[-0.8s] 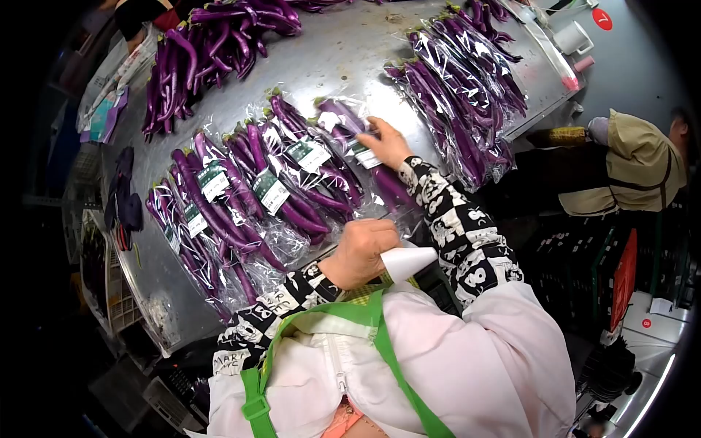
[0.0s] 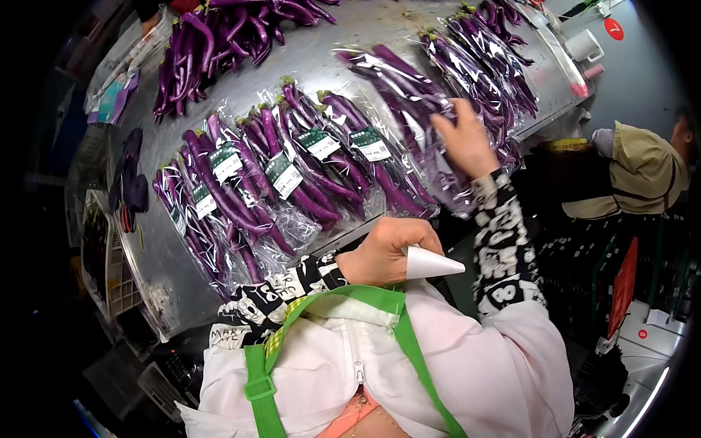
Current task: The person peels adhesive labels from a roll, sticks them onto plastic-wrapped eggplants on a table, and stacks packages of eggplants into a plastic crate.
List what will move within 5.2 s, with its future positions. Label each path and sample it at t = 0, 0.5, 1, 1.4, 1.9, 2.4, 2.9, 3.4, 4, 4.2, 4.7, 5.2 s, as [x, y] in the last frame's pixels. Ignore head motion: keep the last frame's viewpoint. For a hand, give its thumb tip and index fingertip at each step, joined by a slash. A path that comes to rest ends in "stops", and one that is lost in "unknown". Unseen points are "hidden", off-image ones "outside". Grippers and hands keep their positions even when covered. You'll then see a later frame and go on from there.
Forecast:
white strip of backing paper with labels: [432, 264] [369, 203] [365, 213] [362, 222] [373, 236] [436, 234] [425, 197] [420, 211] [443, 227] [448, 247] [467, 208] [469, 245]
plastic-wrapped eggplant package: [416, 118] [356, 128] [380, 145] stops
plastic-wrapped eggplant package: [475, 96] [475, 96] [475, 96] [475, 96] [475, 96] [472, 82] [453, 133] stops
green and white adhesive label: hidden [380, 221] [385, 208] [379, 167] [367, 128] stops
green and white adhesive label: hidden hidden hidden hidden hidden hidden [440, 191] [437, 203] [454, 143] [428, 133] [434, 133] [434, 133]
left hand: [440, 270]/[434, 260] [374, 189]/[377, 180] [375, 186]/[368, 195] [370, 199]/[366, 198] [370, 226]/[365, 225] [448, 227]/[448, 215] [427, 167]/[431, 166] [435, 191]/[430, 197] [416, 243]/[413, 237] [438, 248]/[445, 242] [465, 194]/[472, 179] [370, 128]/[323, 131]
right hand: [434, 117]/[448, 103] [373, 162]/[380, 139] [379, 189]/[374, 174] [376, 136]/[376, 134] [423, 91]/[454, 63] [478, 107]/[487, 90] [458, 179]/[454, 146] [452, 191]/[449, 179] [459, 123]/[458, 122] [420, 120]/[433, 95] [481, 220]/[461, 190] [485, 251]/[491, 243]

